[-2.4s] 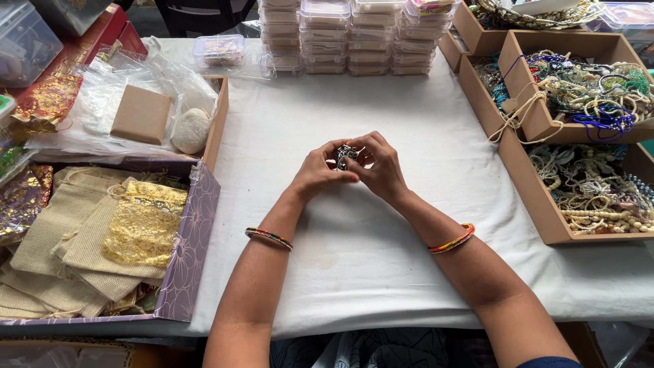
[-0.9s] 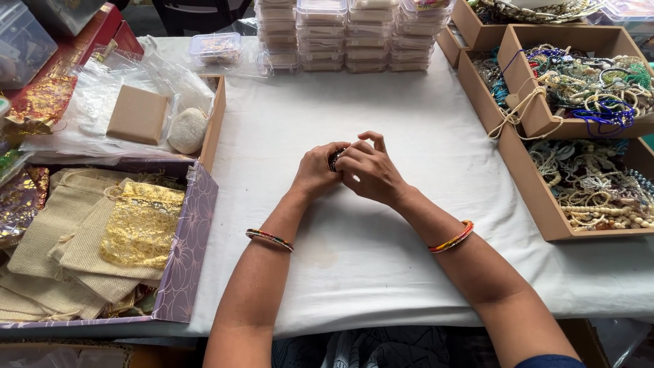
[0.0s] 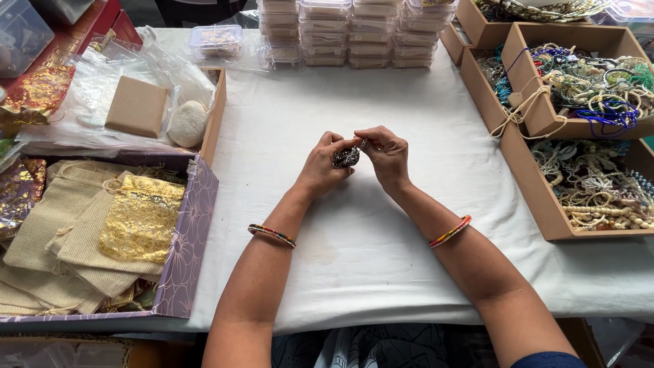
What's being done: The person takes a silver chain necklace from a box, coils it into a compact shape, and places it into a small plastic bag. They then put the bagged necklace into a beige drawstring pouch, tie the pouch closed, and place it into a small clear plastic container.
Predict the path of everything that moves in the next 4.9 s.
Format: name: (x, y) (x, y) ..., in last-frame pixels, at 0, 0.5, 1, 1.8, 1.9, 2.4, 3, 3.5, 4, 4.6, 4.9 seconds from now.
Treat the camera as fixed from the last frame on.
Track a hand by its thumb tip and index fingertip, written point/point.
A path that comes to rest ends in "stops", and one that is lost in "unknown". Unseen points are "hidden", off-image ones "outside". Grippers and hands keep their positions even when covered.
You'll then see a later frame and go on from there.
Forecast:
silver chain necklace: (346, 157) (342, 151) (333, 144) (328, 147) (328, 148) (328, 149) (334, 152) (332, 152) (336, 154) (344, 140) (338, 140)
left hand: (352, 172)/(359, 145) (338, 155)/(351, 132) (328, 143)/(332, 122) (320, 129)/(329, 123) (319, 130)/(328, 123) (322, 132)/(329, 124) (332, 136)/(336, 130) (332, 136)/(338, 131) (333, 137)/(342, 134) (317, 95)/(309, 93) (309, 91)/(292, 68)
right hand: (358, 141)/(356, 136) (358, 140)/(355, 139) (350, 146)/(342, 138) (342, 152)/(337, 140) (342, 152)/(337, 141) (343, 153)/(335, 148) (347, 149)/(337, 135) (344, 153)/(331, 155) (350, 150)/(334, 153) (357, 134)/(344, 140) (350, 136)/(339, 140)

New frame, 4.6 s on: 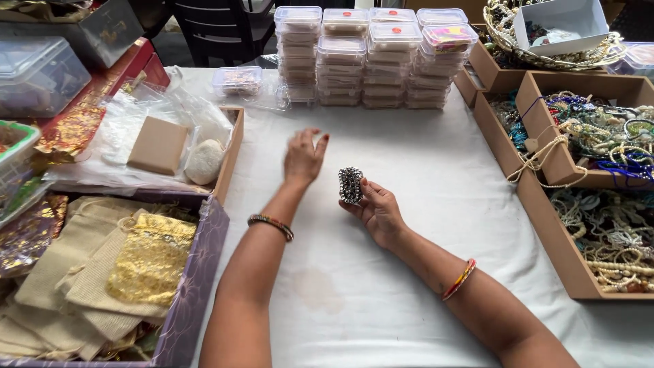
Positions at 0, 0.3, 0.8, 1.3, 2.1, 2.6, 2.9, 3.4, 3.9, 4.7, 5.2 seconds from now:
silver chain necklace: (350, 185) (344, 185) (338, 185) (369, 162) (375, 160) (365, 164) (356, 168) (359, 176) (359, 177) (351, 153) (348, 167)
small clear plastic bag: (266, 98) (266, 98) (304, 104) (292, 137) (312, 159) (314, 160) (311, 165) (331, 158) (331, 155) (331, 151) (327, 156)
left hand: (325, 137)/(317, 133) (318, 131)/(303, 108) (314, 142)/(318, 135) (319, 163)/(309, 147) (348, 179)/(337, 175) (341, 173)/(339, 157) (331, 164)/(337, 161) (341, 183)/(362, 160) (346, 183)/(361, 164) (348, 181)/(356, 162) (354, 172)/(345, 160)
right hand: (363, 179)/(351, 185) (356, 181)/(346, 184) (349, 179)/(341, 186) (379, 160)/(371, 164) (386, 155)/(378, 160) (376, 160)/(367, 165) (358, 176)/(359, 176) (353, 185)/(362, 174) (351, 185)/(366, 174) (350, 189)/(354, 171) (355, 175)/(358, 170)

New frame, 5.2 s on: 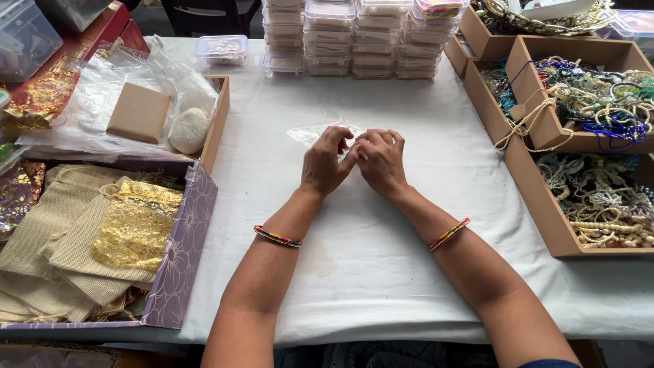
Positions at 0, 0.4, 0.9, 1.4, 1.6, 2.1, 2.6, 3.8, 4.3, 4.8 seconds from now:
silver chain necklace: (347, 141) (394, 140) (392, 150) (382, 161) (371, 163) (357, 159) (363, 161) (368, 166) (364, 159) (356, 147)
small clear plastic bag: (325, 132) (377, 123) (380, 134) (375, 138) (365, 150) (370, 139) (378, 144) (374, 151) (375, 149) (378, 142)
left hand: (354, 146)/(346, 134) (364, 149)/(320, 108) (368, 170)/(377, 140) (372, 174)/(379, 153) (368, 164)/(369, 151) (356, 151)/(355, 145) (365, 155)/(367, 139) (372, 167)/(370, 145) (364, 151)/(364, 141) (344, 139)/(355, 131)
right hand: (354, 150)/(357, 145) (399, 104)/(399, 106) (402, 117)/(395, 109) (391, 121)/(393, 120) (383, 141)/(393, 114) (389, 145)/(388, 140) (392, 145)/(393, 137) (392, 145)/(397, 143) (392, 141)/(394, 139) (418, 132)/(406, 126)

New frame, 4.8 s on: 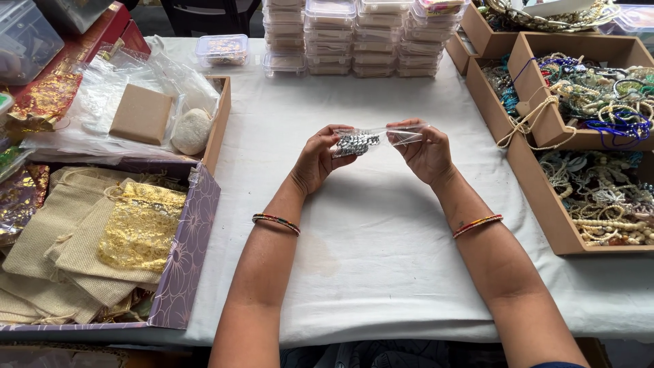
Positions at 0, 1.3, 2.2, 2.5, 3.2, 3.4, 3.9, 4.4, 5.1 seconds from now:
silver chain necklace: (353, 144) (366, 146) (370, 164) (371, 166) (374, 169) (369, 162) (359, 151) (357, 150) (370, 137)
small clear plastic bag: (374, 139) (385, 136) (377, 151) (376, 155) (375, 165) (372, 158) (359, 151) (357, 149) (370, 136)
left hand: (340, 135)/(351, 128) (359, 144)/(353, 142) (374, 170)/(370, 154) (372, 173)/(376, 155) (373, 181)/(376, 154) (372, 175)/(368, 152) (362, 165)/(355, 145) (360, 159)/(351, 136) (371, 139)/(360, 122)
right hand: (415, 129)/(402, 122) (384, 135)/(376, 135) (375, 142)/(378, 147) (385, 130)/(380, 142) (376, 148)/(375, 146) (387, 131)/(389, 124) (359, 163)/(363, 141) (363, 157)/(362, 152) (384, 140)/(373, 140)

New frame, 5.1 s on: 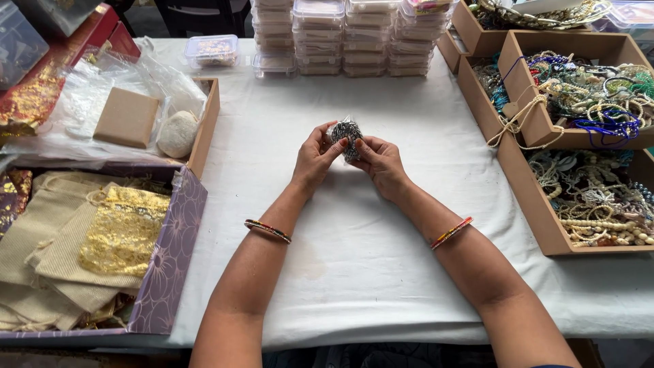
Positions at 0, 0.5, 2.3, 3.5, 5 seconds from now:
silver chain necklace: (346, 138) (347, 136) (354, 137) (363, 128) (358, 142)
small clear plastic bag: (346, 137) (347, 136) (354, 137) (363, 128) (358, 142)
beige drawstring pouch: (72, 248) (72, 248) (132, 69) (324, 163) (330, 125)
left hand: (346, 140)/(337, 123) (341, 128)/(320, 111) (99, 75)/(108, 78) (315, 139)/(308, 134) (348, 140)/(350, 124)
right hand: (359, 141)/(350, 141) (358, 133)/(350, 132) (363, 134)/(355, 131) (372, 127)/(365, 125) (366, 147)/(366, 137)

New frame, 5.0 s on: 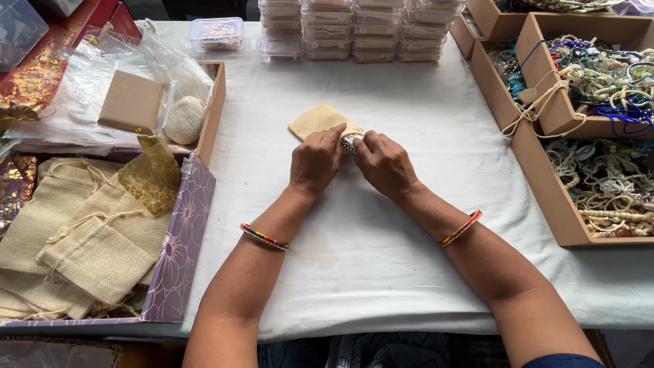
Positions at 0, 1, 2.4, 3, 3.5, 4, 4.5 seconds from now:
beige drawstring pouch: (321, 126) (333, 120) (353, 134) (355, 134) (343, 135) (350, 141) (349, 139)
left hand: (339, 141)/(342, 125) (343, 148)/(347, 141) (353, 162)/(354, 150) (328, 149)/(331, 149) (345, 151)/(347, 150) (358, 172)/(352, 165) (361, 173)/(371, 161)
right hand: (358, 148)/(358, 138) (351, 158)/(355, 134) (376, 140)/(375, 130) (357, 169)/(360, 139) (343, 166)/(345, 160) (381, 172)/(382, 159) (373, 143)/(374, 138)

